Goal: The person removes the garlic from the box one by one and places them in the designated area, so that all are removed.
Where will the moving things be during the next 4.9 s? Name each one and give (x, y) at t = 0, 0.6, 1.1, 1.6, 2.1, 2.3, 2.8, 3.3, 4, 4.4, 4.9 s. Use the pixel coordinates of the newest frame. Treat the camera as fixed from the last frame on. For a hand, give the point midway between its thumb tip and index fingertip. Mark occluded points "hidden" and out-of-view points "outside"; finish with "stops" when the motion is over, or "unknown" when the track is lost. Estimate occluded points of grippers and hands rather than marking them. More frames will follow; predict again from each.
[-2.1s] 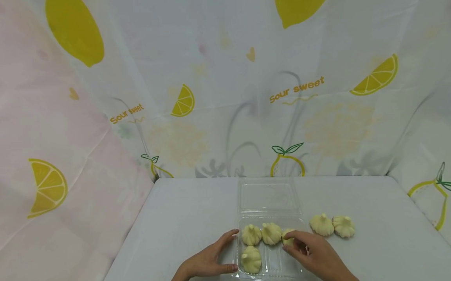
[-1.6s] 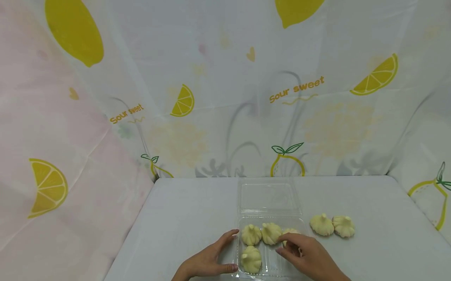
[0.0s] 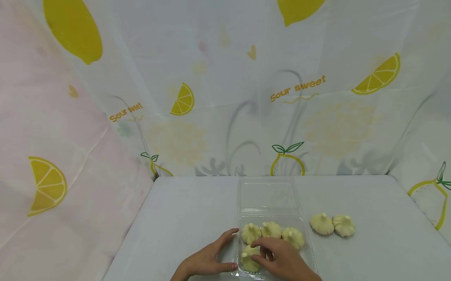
white garlic bulb: (250, 259) (250, 259) (250, 260) (251, 260) (255, 259) (257, 257) (267, 251) (280, 243) (294, 236) (305, 228) (320, 222)
right hand: (247, 256) (241, 254) (240, 261) (243, 260) (250, 258) (252, 256) (264, 248) (279, 239) (296, 228) (308, 224) (324, 218)

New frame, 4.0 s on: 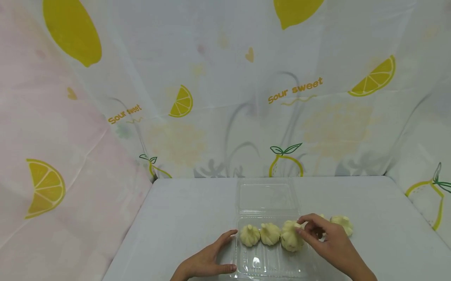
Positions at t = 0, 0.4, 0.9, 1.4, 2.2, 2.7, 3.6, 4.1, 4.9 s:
white garlic bulb: (292, 237) (303, 229) (318, 223) (332, 218) (351, 214) (360, 215) (366, 222) (366, 226) (363, 227)
right hand: (294, 229) (306, 225) (322, 219) (337, 212) (357, 206) (368, 206) (372, 213) (370, 215) (368, 217)

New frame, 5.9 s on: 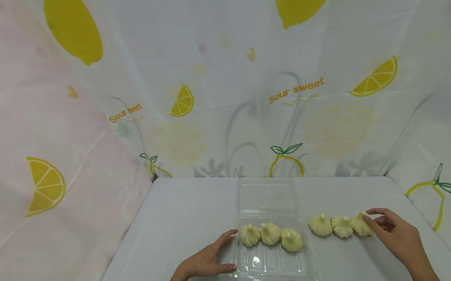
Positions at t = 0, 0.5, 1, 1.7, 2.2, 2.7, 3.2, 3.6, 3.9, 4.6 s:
right hand: (364, 215) (355, 214) (344, 216) (331, 219) (322, 221) (315, 224) (308, 228) (302, 230) (296, 233) (287, 237)

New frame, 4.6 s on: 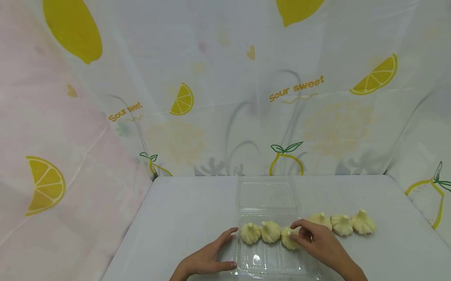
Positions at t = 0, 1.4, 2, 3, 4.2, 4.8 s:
white garlic bulb: (291, 238) (291, 240) (294, 237) (310, 231) (325, 236) (326, 240)
right hand: (287, 235) (287, 237) (294, 234) (313, 227) (327, 231) (328, 236)

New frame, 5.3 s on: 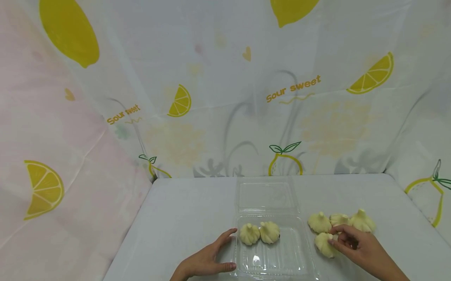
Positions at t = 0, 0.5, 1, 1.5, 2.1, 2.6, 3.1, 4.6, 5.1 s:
right hand: (327, 240) (327, 241) (327, 241) (325, 239) (324, 234) (319, 230) (309, 227) (282, 222) (275, 222)

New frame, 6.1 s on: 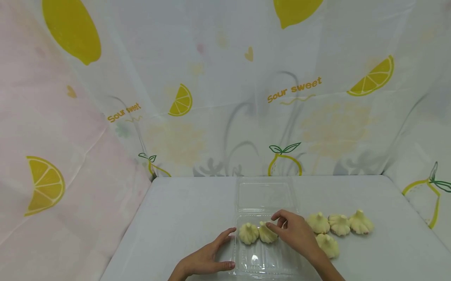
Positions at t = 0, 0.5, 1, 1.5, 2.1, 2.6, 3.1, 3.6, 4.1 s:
white garlic bulb: (268, 232) (268, 232) (268, 232) (267, 232) (269, 231) (270, 230) (271, 230) (273, 229) (279, 229)
right hand: (266, 225) (261, 226) (258, 228) (259, 226) (263, 223) (267, 222) (269, 221) (273, 223) (278, 223)

